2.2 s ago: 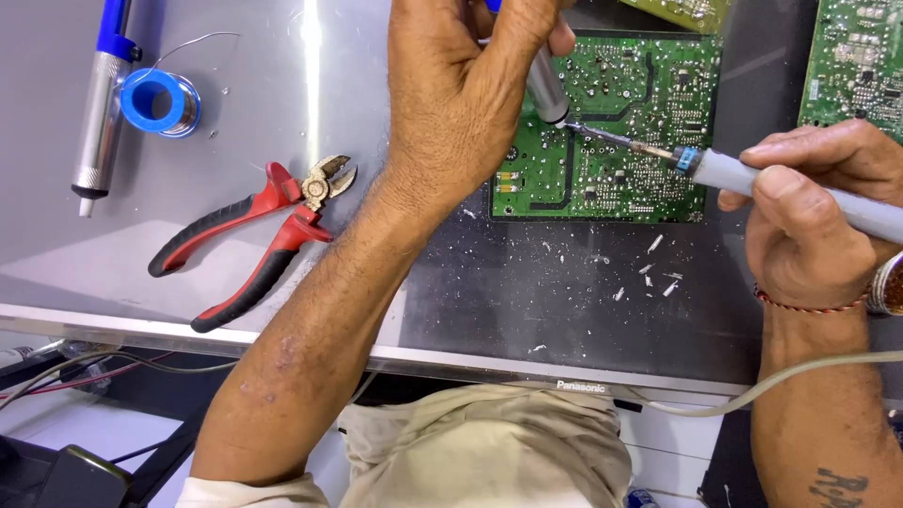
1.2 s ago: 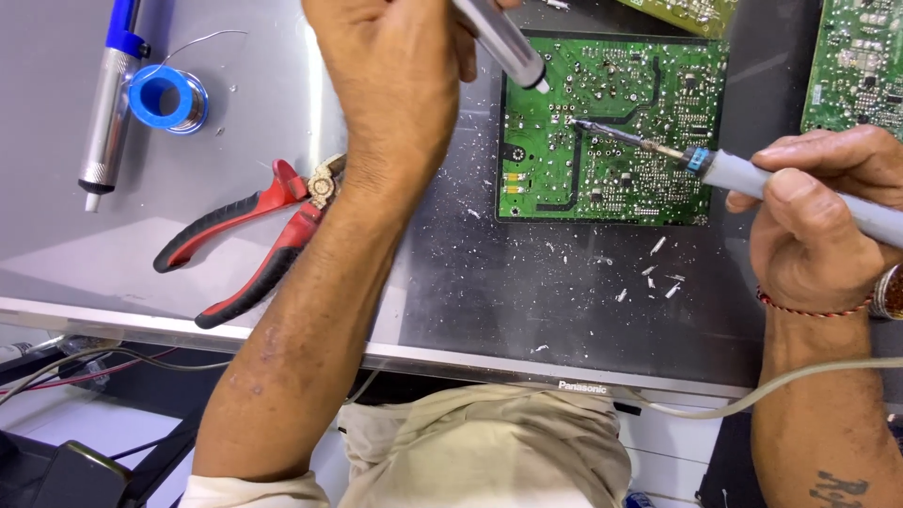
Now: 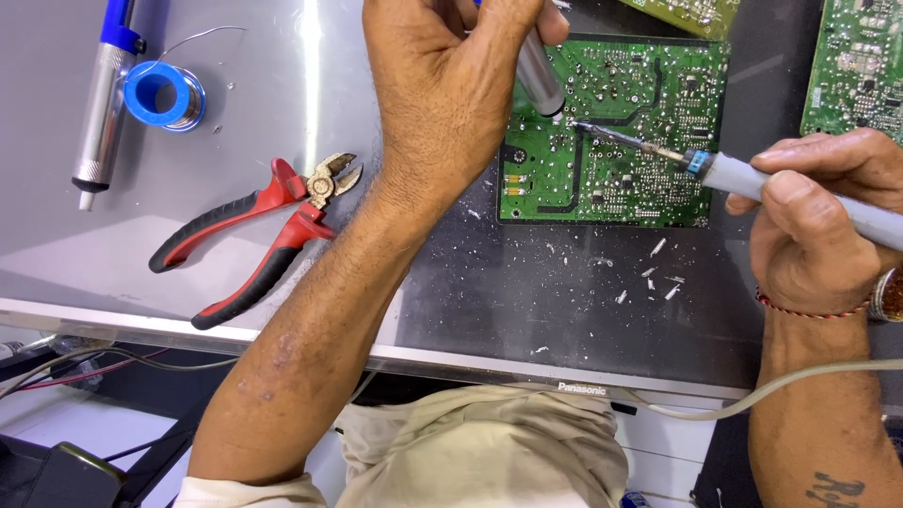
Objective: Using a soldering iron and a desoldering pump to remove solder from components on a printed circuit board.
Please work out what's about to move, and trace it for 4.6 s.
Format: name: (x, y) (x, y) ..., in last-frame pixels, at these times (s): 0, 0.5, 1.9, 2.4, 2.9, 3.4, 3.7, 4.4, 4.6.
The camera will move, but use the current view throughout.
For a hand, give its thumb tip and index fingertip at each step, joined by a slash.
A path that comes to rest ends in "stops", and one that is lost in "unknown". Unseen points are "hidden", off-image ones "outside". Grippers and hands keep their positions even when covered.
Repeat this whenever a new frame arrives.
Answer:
blue and silver desoldering pump: (528, 51) (528, 55) (499, 14) (530, 15) (406, 28) (415, 27) outside (522, 16) (521, 20)
grey-handled soldering iron: (755, 183) (754, 180) (753, 181) (753, 181) (760, 184) (774, 191) (776, 190) (766, 191) (764, 190)
left hand: outside/(531, 3) outside/(538, 4) outside outside/(531, 15) outside outside outside outside outside

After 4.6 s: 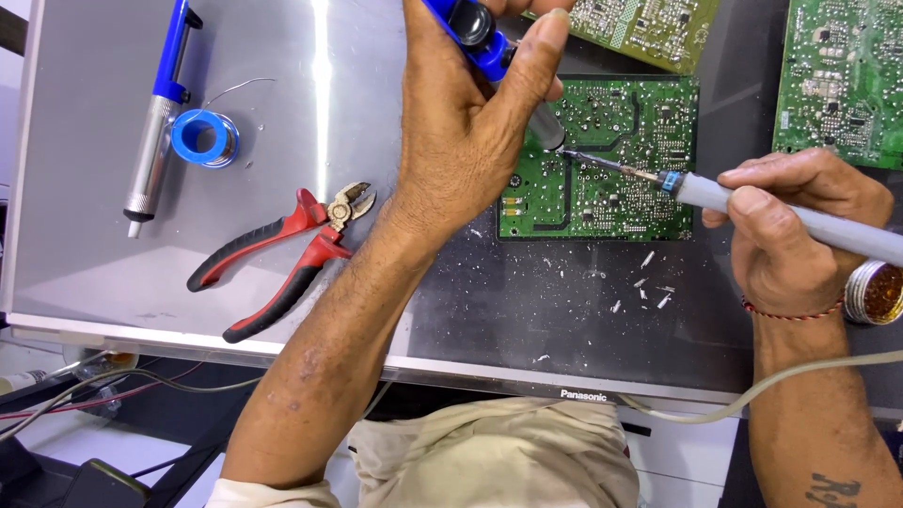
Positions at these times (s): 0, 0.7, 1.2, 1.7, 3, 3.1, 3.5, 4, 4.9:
blue and silver desoldering pump: (505, 73) (500, 74) (456, 38) (687, 225) outside outside outside (477, 29) (527, 91)
grey-handled soldering iron: (736, 205) (742, 205) (791, 170) outside outside outside outside (878, 211) (753, 231)
left hand: (551, 27)/outside (507, 12)/outside outside (757, 258)/(764, 203) (828, 261)/(867, 180) (825, 260)/(861, 212) (889, 267)/(878, 253) outside (536, 22)/(541, 24)
right hand: (740, 190)/(736, 176) (751, 193)/(748, 173) (844, 202)/(829, 135) outside outside outside outside outside/(854, 163) (781, 223)/(770, 215)

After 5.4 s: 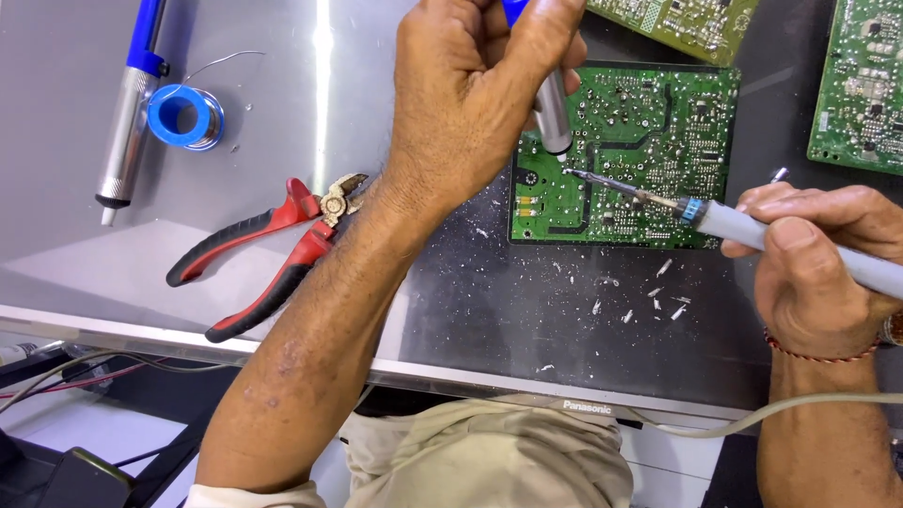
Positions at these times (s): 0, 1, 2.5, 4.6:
blue and silver desoldering pump: (542, 82) (552, 97) (523, 68) (495, 48)
left hand: outside/(566, 4) (579, 12)/(566, 16) outside/(541, 27) (445, 6)/(421, 18)

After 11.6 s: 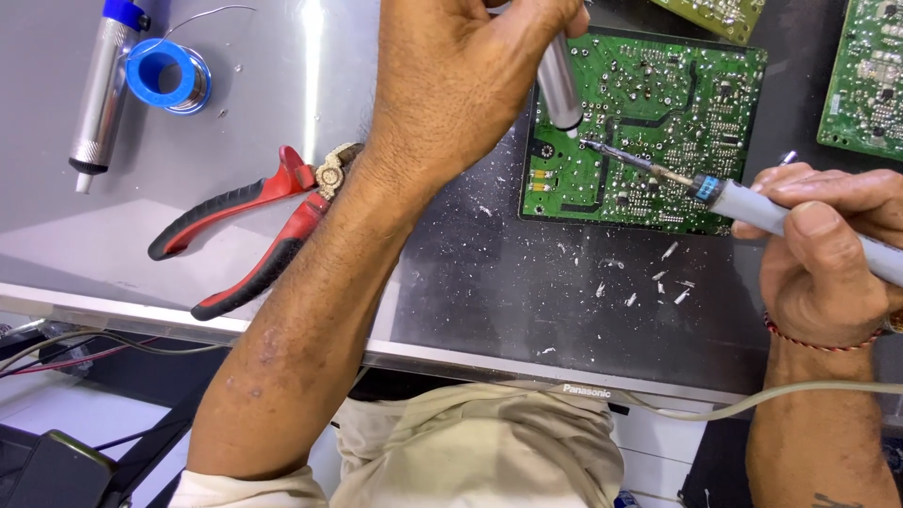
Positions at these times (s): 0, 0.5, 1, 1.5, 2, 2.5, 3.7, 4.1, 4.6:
blue and silver desoldering pump: hidden hidden (500, 55) (403, 52) (470, 43) (549, 32) (576, 77) (577, 76) (571, 59)

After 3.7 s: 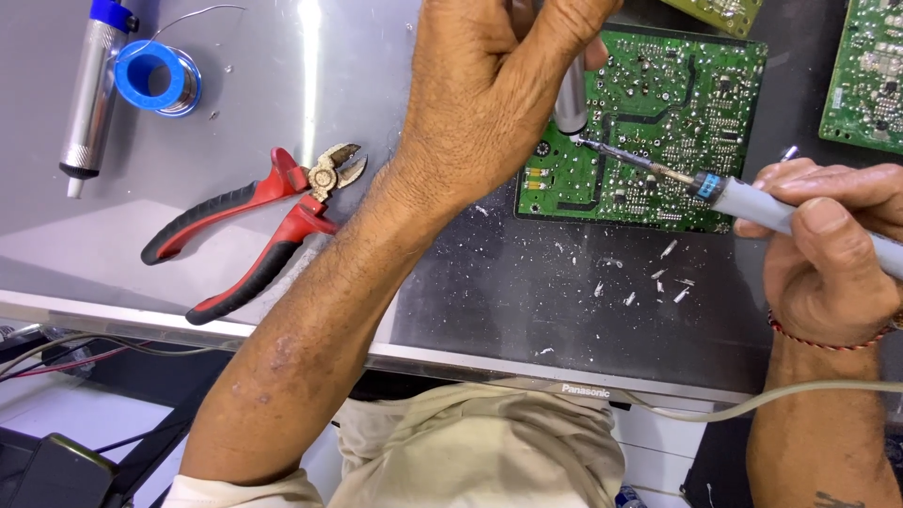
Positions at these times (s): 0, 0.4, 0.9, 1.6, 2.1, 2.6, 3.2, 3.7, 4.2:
blue and silver desoldering pump: (569, 78) (570, 76) (563, 58) (545, 56) (553, 66) (544, 31) (548, 41) (539, 11) (420, 66)
left hand: outside outside outside outside/(565, 18) outside/(570, 1) outside outside/(573, 11) outside outside/(406, 12)
right hand: (809, 216)/(796, 200) (808, 215)/(795, 197) (816, 211)/(799, 196) (815, 210)/(799, 196) (814, 213)/(800, 197) (820, 214)/(804, 196) (819, 219)/(810, 202) (821, 212)/(807, 198) (814, 190)/(802, 187)

